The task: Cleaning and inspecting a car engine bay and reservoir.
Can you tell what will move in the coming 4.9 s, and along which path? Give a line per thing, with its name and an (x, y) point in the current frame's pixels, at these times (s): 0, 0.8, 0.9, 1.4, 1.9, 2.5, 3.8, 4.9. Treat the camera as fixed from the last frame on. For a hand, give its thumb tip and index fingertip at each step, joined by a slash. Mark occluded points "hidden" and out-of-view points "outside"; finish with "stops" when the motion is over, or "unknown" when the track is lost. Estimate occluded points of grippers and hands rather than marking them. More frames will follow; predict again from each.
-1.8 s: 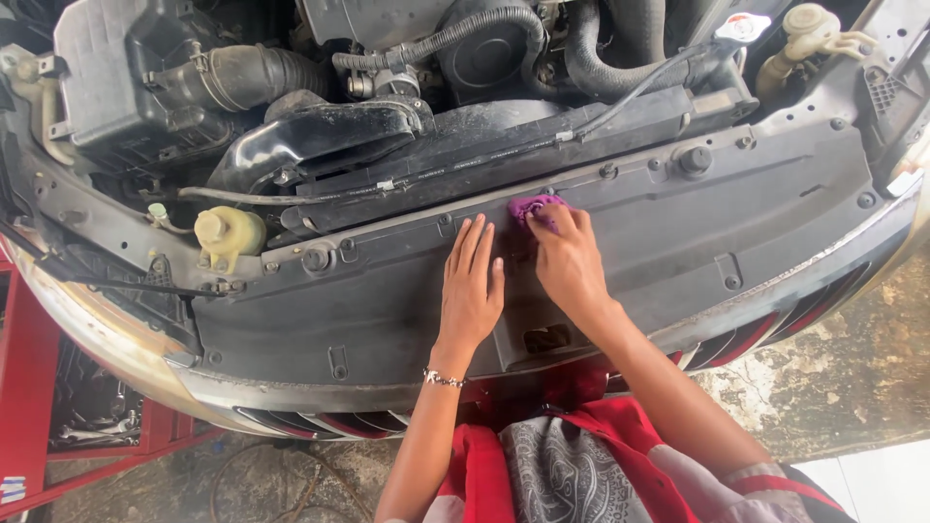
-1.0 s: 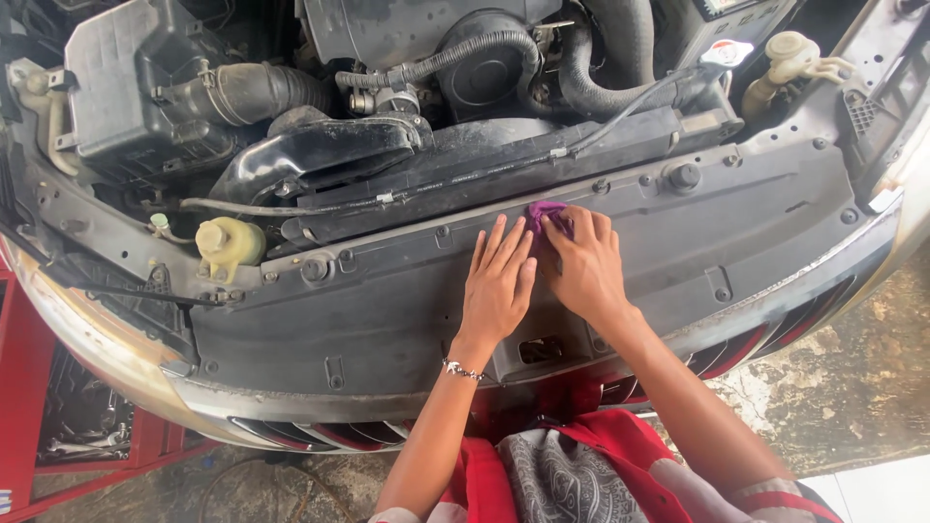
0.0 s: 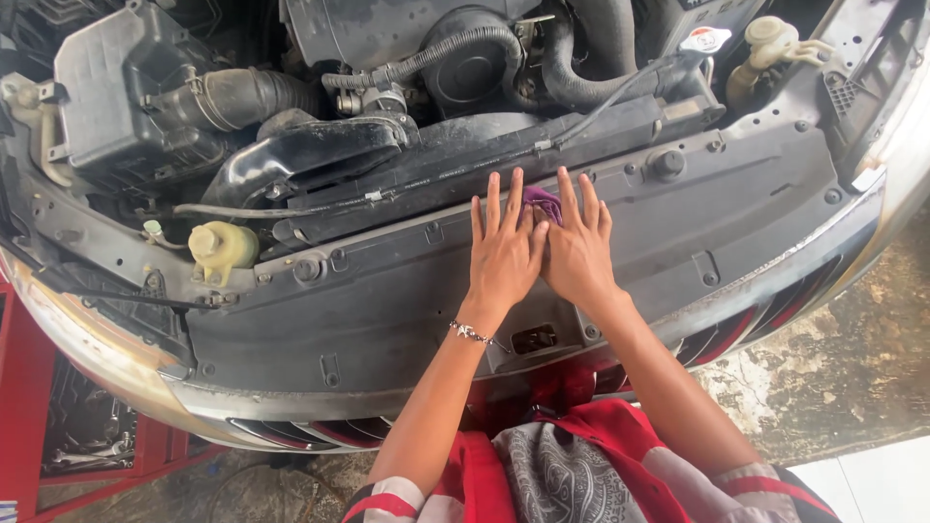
purple cloth: (541, 202) (542, 206) (543, 206) (539, 195) (541, 206) (539, 208) (601, 273) (543, 279)
left hand: (544, 230)/(529, 208) (541, 232)/(530, 217) (542, 231)/(531, 215) (543, 228)/(532, 198) (544, 232)/(533, 209) (541, 232)/(527, 212) (592, 302)/(578, 261) (509, 293)/(516, 279)
right hand: (543, 242)/(536, 210) (542, 245)/(541, 219) (541, 247)/(541, 215) (542, 240)/(544, 196) (543, 242)/(539, 203) (542, 242)/(536, 207) (619, 261)/(615, 238) (546, 295)/(539, 271)

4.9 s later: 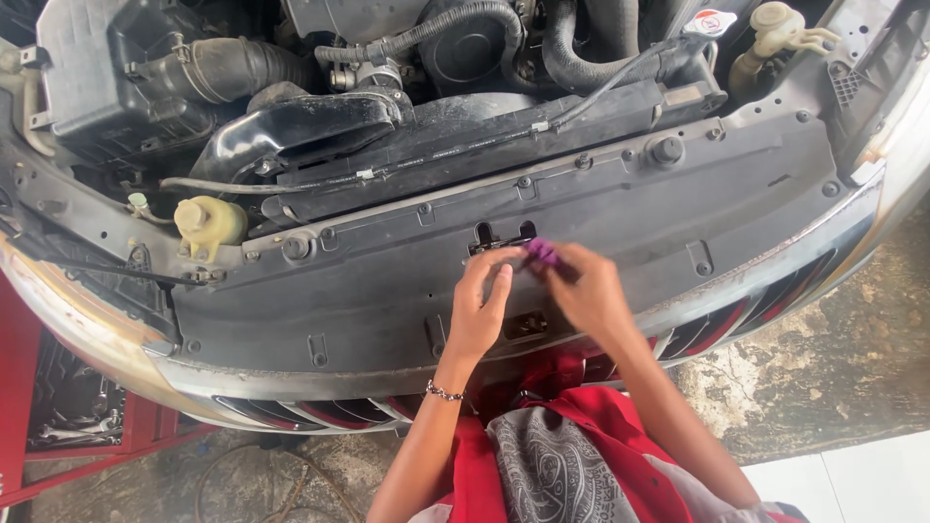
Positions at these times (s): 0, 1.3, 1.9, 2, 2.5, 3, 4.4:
purple cloth: (542, 256) (514, 214) (474, 204) (474, 205) (473, 221) (676, 183) (800, 150)
left hand: (508, 267)/(515, 254) (459, 247)/(461, 234) (464, 250)/(465, 234) (463, 249)/(464, 234) (468, 250)/(467, 234) (474, 247)/(476, 234) (480, 250)/(482, 238)
right hand: (544, 272)/(538, 249) (519, 223)/(526, 220) (482, 214)/(488, 202) (480, 214)/(485, 203) (485, 230)/(490, 217) (674, 192)/(675, 181) (792, 167)/(808, 169)

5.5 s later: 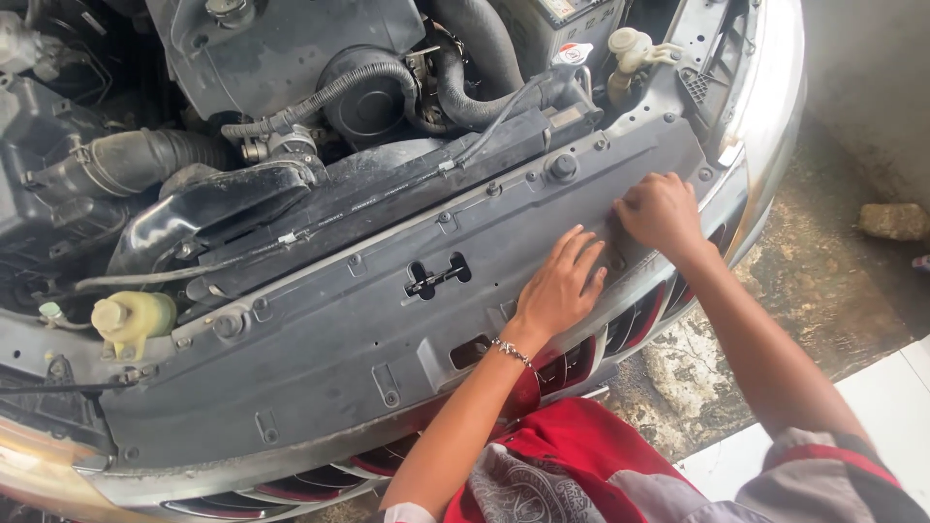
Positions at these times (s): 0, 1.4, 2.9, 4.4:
left hand: (601, 274)/(599, 245) (595, 277)/(595, 254) (638, 255)/(621, 208) (640, 264)/(624, 215)
right hand: (623, 202)/(632, 205) (653, 171)/(665, 150) (658, 178)/(662, 175) (664, 181)/(665, 178)

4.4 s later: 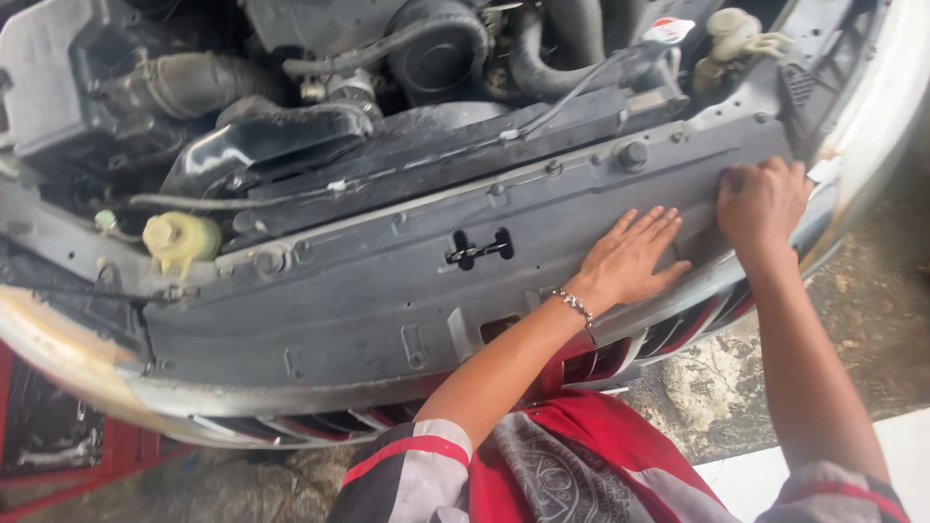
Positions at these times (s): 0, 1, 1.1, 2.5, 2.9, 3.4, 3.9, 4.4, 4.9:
purple cloth: hidden (398, 335) (380, 347) (512, 302) (473, 310) (473, 309) (472, 307) (469, 307) (529, 269)
left hand: (686, 269)/(676, 214) (385, 381)/(363, 358) (375, 389)/(350, 365) (421, 321)/(417, 309) stops
right hand: (727, 180)/(730, 178) (417, 361)/(397, 343) (400, 375)/(380, 361) (523, 291)/(517, 269) (481, 303)/(471, 284) (482, 298)/(473, 280) (482, 296)/(471, 278) (482, 298)/(471, 280) (548, 238)/(529, 244)

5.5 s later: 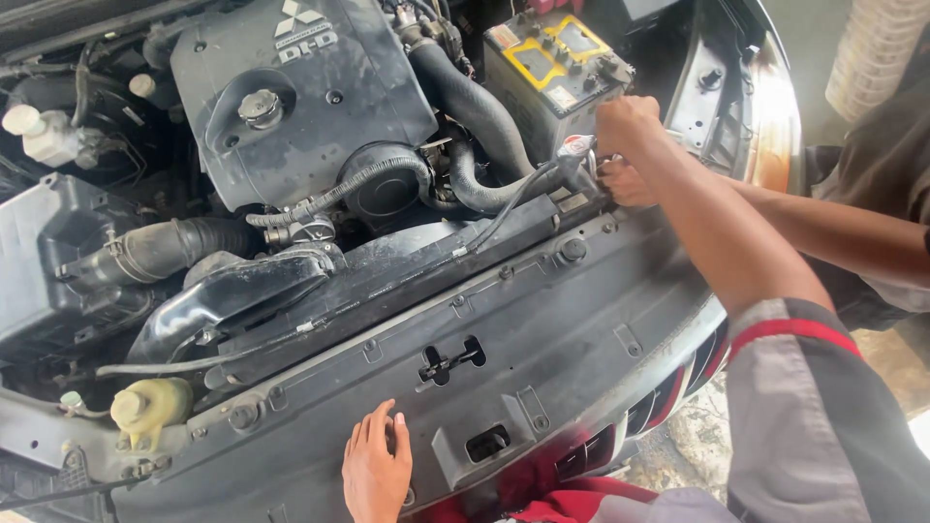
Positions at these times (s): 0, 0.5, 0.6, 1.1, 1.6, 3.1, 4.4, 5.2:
cream reservoir cap with tube: (625, 126) (632, 125) (630, 126) (629, 132) (661, 157) (639, 188) stops
left hand: (399, 419)/(388, 403) (400, 419)/(390, 402) (401, 420)/(390, 403) (398, 421)/(388, 405) (443, 390)/(439, 374) (619, 217)/(625, 178) stops
right hand: (606, 155)/(610, 136) (613, 169)/(612, 171) (612, 172)/(612, 169) (630, 168)/(631, 157) (642, 180)/(649, 158) (642, 192)/(639, 178) stops

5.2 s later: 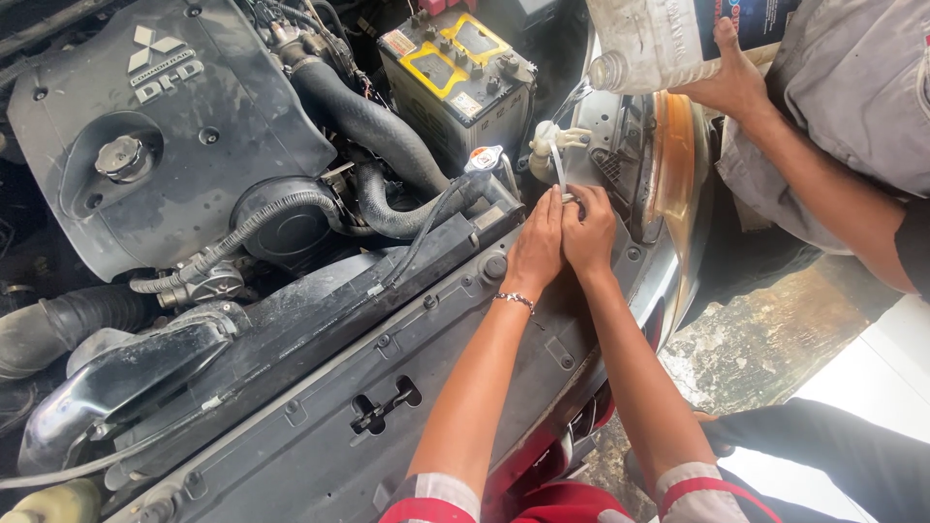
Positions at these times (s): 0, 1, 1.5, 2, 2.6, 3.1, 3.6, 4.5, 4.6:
cream reservoir cap with tube: (568, 196) (569, 194) (569, 193) (570, 189) (544, 144) (543, 144) (541, 145) (544, 125) (541, 130)
right hand: (574, 200)/(570, 184) (573, 197)/(570, 182) (574, 195)/(571, 181) (576, 195)/(577, 177) (570, 112)/(545, 117) (545, 123)/(550, 110) (548, 120)/(551, 118) (541, 145)/(548, 99) (542, 142)/(547, 98)

